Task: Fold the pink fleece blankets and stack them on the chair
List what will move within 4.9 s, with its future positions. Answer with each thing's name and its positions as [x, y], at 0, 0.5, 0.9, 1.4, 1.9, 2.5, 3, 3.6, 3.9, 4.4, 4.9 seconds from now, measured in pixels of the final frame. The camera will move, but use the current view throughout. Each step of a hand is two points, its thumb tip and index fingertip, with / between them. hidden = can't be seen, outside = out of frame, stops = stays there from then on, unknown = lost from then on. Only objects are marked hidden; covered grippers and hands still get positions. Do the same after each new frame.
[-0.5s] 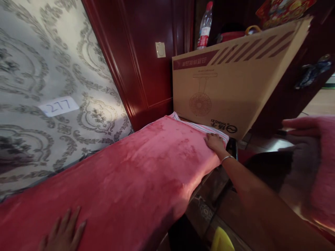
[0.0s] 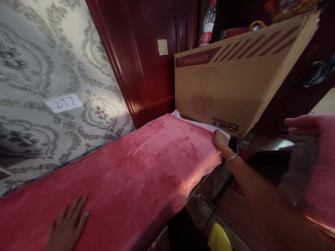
pink fleece blanket with striped ends: [123, 183] [123, 189] [133, 175] stops
left hand: [83, 212]/[83, 198] [88, 209]/[84, 197] [88, 209]/[85, 196] [86, 210]/[83, 197] [114, 223]/[113, 202] [120, 219]/[120, 200] [127, 221]/[125, 202] [122, 178]/[118, 170] [122, 180]/[118, 172] [124, 170]/[119, 163] [124, 172]/[119, 165]
right hand: [214, 135]/[215, 134] [219, 136]/[218, 135] [172, 179]/[167, 168] [186, 174]/[181, 164] [194, 153]/[192, 146] [144, 193]/[140, 177] [205, 138]/[207, 134] [164, 146]/[161, 141] [189, 128]/[192, 124] [156, 142]/[153, 137] [142, 146]/[138, 143]

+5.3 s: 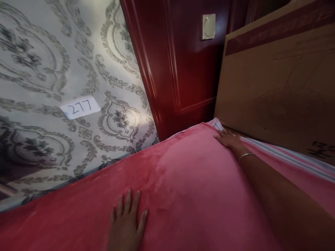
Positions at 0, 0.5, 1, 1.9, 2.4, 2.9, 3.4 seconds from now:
left hand: [142, 210]/[137, 193] [142, 212]/[137, 194] [144, 210]/[139, 194] [142, 233]/[137, 207] outside unknown
right hand: [214, 135]/[215, 131] [167, 154]/[163, 147] [216, 132]/[219, 128] [168, 190]/[165, 176] [165, 194]/[163, 181] unknown

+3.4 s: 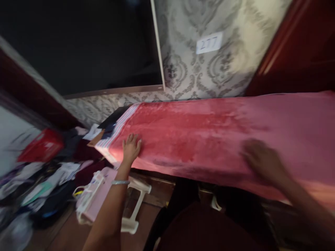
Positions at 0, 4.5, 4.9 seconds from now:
right hand: [232, 150]/[228, 146] outside outside

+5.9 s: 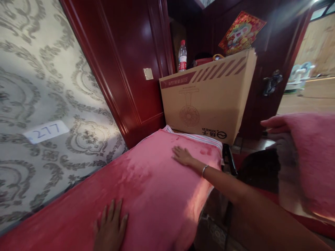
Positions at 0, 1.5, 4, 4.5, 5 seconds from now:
right hand: [174, 155]/[174, 148] [185, 162]/[186, 154] unknown

